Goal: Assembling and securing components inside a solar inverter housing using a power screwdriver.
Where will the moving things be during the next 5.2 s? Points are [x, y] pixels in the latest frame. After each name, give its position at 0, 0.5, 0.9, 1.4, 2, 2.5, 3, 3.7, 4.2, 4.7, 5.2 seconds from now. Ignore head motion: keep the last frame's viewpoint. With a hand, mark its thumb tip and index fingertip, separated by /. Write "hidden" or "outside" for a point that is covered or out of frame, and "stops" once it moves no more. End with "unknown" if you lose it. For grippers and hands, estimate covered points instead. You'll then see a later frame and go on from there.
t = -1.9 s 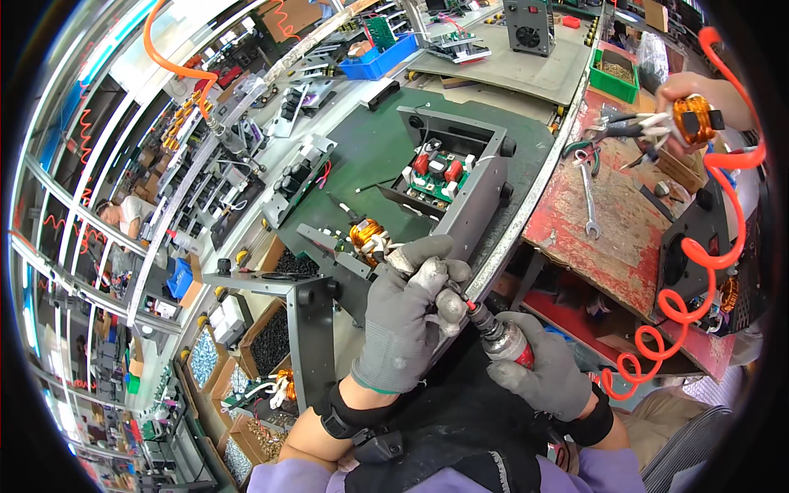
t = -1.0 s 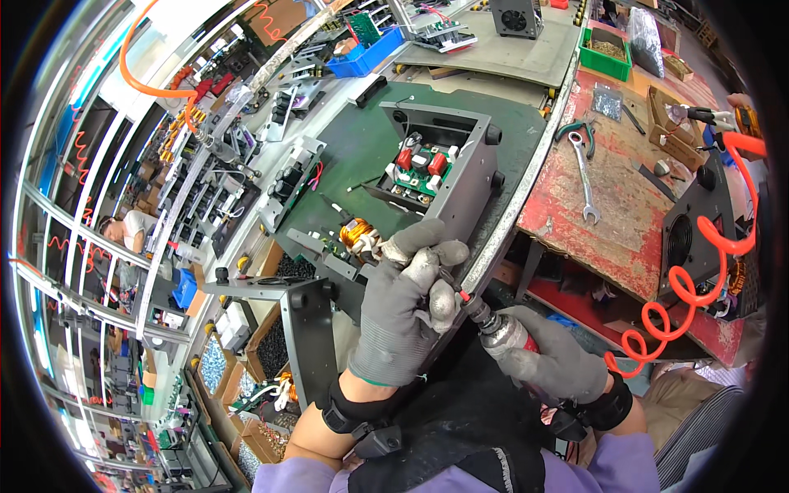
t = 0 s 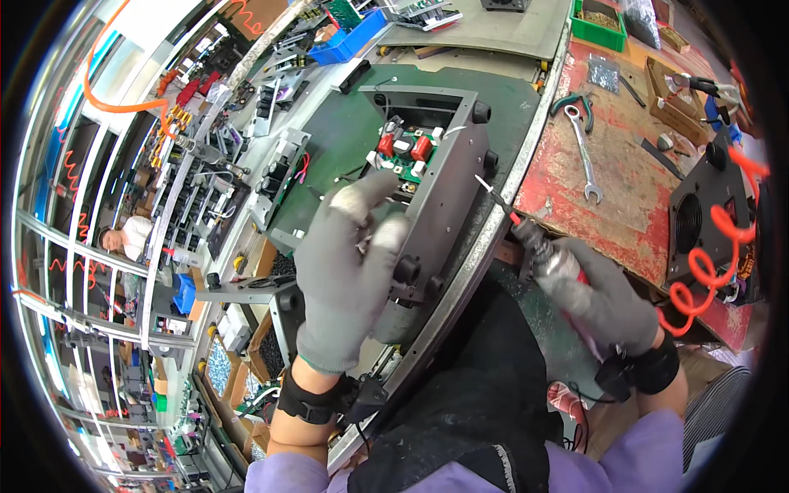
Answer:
red and silver power screwdriver: [565, 276] [541, 259] [534, 242] [534, 238] [572, 141] hidden hidden [602, 137] stops
gray inverter housing with heat sinks: [423, 197] [420, 197] [412, 199] [410, 199] [358, 216] [375, 206] [418, 177] [501, 198] [424, 217] [375, 230] [378, 216]
copper toroidal coil with white leads: [344, 227] [344, 227] [344, 227] [344, 227] [344, 227] [360, 223] [388, 224] [497, 257] [440, 276] [396, 275] [434, 248]
thin black wire: [351, 173] [351, 173] [351, 173] [351, 173] [351, 173] [371, 161] [377, 179] [514, 163] [421, 190] [375, 208] [383, 208]
left hand: [401, 222]/[385, 177] [430, 237]/[410, 181] [427, 236]/[412, 188] [428, 236]/[415, 190] [351, 292]/[316, 262] [414, 337]/[409, 315] [400, 326]/[370, 297] [458, 270]/[457, 243] [422, 294]/[404, 240] [367, 287]/[355, 248] [398, 283]/[384, 259]
right hand: [546, 291]/[540, 267] [523, 299]/[535, 240] [528, 276]/[538, 217] [528, 269]/[533, 209] [581, 155]/[593, 138] [436, 90]/[450, 83] [468, 74]/[470, 62] [548, 150]/[544, 141] [488, 124]/[477, 128] [449, 164]/[448, 149] [428, 299]/[402, 244]

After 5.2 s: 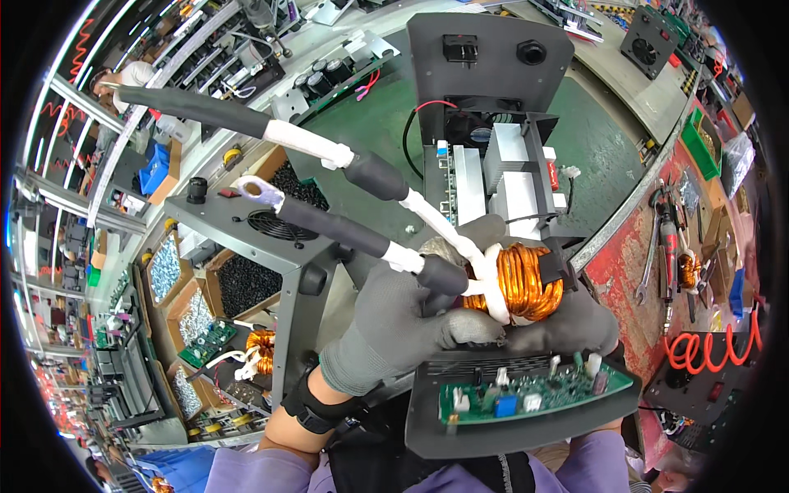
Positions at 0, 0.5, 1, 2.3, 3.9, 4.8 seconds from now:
gray inverter housing with heat sinks: [499, 228] [500, 230] [500, 230] [499, 225] [532, 231] [511, 229]
copper toroidal coil with white leads: [518, 283] [495, 287] [487, 309] [499, 277] [510, 286] [510, 286]
thin black wire: [524, 218] [524, 218] [524, 218] [524, 218] [611, 180] [602, 196]
left hand: [497, 334]/[474, 281] [452, 265]/[455, 252] [446, 285]/[446, 266] [443, 298]/[416, 305] [504, 248]/[508, 172] [504, 322]/[489, 250]
right hand: [505, 354]/[490, 263] [540, 321]/[540, 248] [544, 305]/[541, 276] [553, 361]/[560, 328] [669, 148]/[660, 142] [551, 384]/[571, 339]

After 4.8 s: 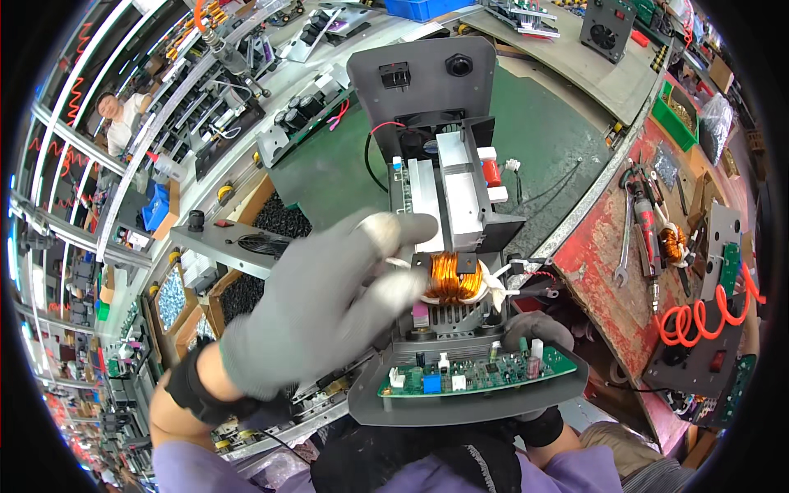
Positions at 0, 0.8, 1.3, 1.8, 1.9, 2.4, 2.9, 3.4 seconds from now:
gray inverter housing with heat sinks: [446, 228] [446, 227] [443, 222] [415, 173] [406, 160] stops
gray inverter housing with bare base and fan: [240, 253] [240, 253] [240, 253] [240, 253] [240, 253] [240, 253] [286, 330] [270, 357]
copper toroidal coil with white leads: [452, 277] [467, 280] [449, 277] [424, 218] stops
copper toroidal coil with white leads: [257, 361] [257, 361] [257, 361] [257, 361] [257, 361] [257, 361] [276, 348] [272, 360]
left hand: [426, 303]/[420, 247] [433, 308]/[447, 264] [404, 284]/[417, 241] [195, 382]/[171, 351] [195, 393]/[172, 367] [203, 372]/[177, 354] [274, 359]/[258, 348] [275, 374]/[261, 361]
right hand: [514, 369]/[531, 324] [491, 349]/[505, 356] [513, 337]/[517, 315] [611, 201]/[611, 185] [606, 171]/[610, 159] [373, 304]/[364, 267] [323, 232]/[346, 198] [322, 252]/[317, 231]

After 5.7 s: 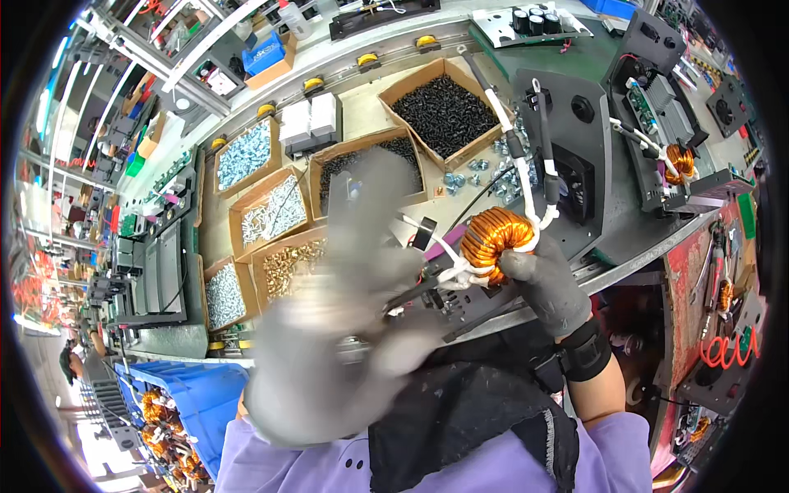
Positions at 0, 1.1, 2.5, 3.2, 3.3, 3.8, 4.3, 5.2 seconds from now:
gray inverter housing with bare base and fan: [524, 240] [489, 197] [489, 190] [482, 199] [480, 195] [492, 188] [499, 184] [504, 186]
copper toroidal coil with white leads: [498, 243] [535, 226] [493, 235] [525, 225] [520, 221] [520, 246] [489, 242] [496, 220]
left hand: [436, 329]/[347, 185] [311, 227]/[362, 247] [438, 211]/[444, 195] [381, 276]/[400, 236] [398, 268]/[408, 244] [415, 290]/[421, 260] [401, 153]/[444, 156] [475, 231]/[507, 191]
right hand: [506, 258]/[485, 226] [532, 227]/[539, 193] [462, 294]/[512, 189] [500, 273]/[490, 242] [504, 276]/[487, 253] [495, 261]/[528, 213] [525, 250]/[501, 214] [521, 275]/[525, 245]

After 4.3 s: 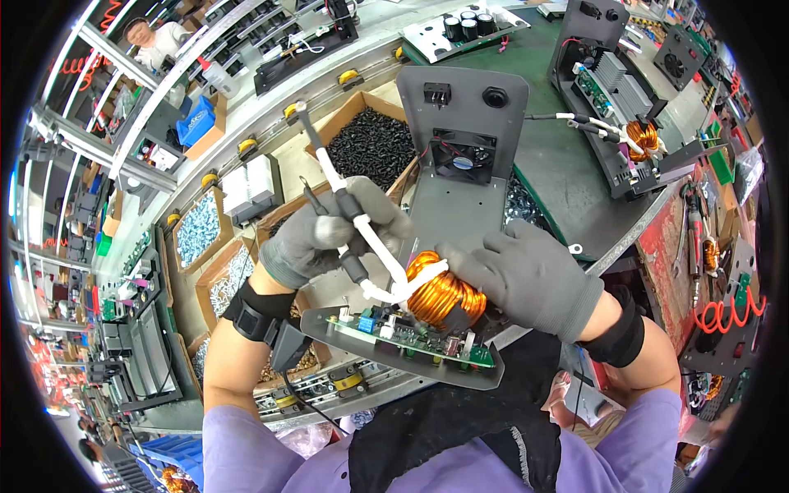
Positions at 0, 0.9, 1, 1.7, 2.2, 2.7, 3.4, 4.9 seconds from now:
gray inverter housing with bare base and fan: [450, 222] [458, 218] [461, 220] [465, 219] [472, 214] [463, 221] [449, 192] [451, 200]
copper toroidal coil with white leads: [444, 291] [456, 252] [453, 253] [434, 266] [449, 268] [446, 273] [442, 237] [441, 245]
left hand: [333, 226]/[384, 211] [435, 272]/[463, 222] [427, 274]/[459, 230] [408, 287]/[428, 244] [422, 288]/[444, 245] [421, 299]/[439, 259] [426, 258]/[417, 222] [285, 367]/[273, 354]
right hand: [487, 283]/[455, 254] [490, 304]/[489, 274] [480, 304]/[477, 271] [475, 275]/[472, 267] [484, 309]/[477, 280] [427, 348]/[439, 304] [436, 304]/[436, 279] [533, 351]/[537, 342]

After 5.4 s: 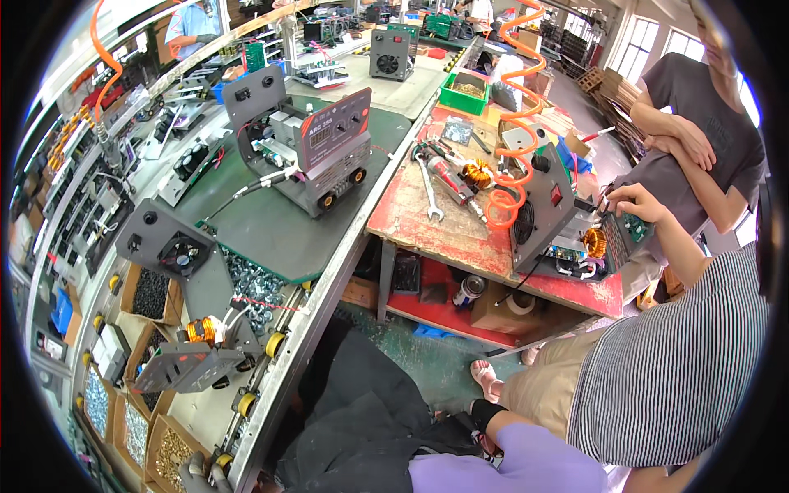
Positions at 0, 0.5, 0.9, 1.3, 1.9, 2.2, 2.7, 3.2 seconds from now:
right hand: [431, 414]/[435, 413] [427, 414]/[433, 415] [435, 431]/[443, 433] [428, 411]/[438, 414] [357, 303]/[352, 288] [270, 318]/[261, 300] [288, 310]/[276, 295] [234, 330]/[229, 301]

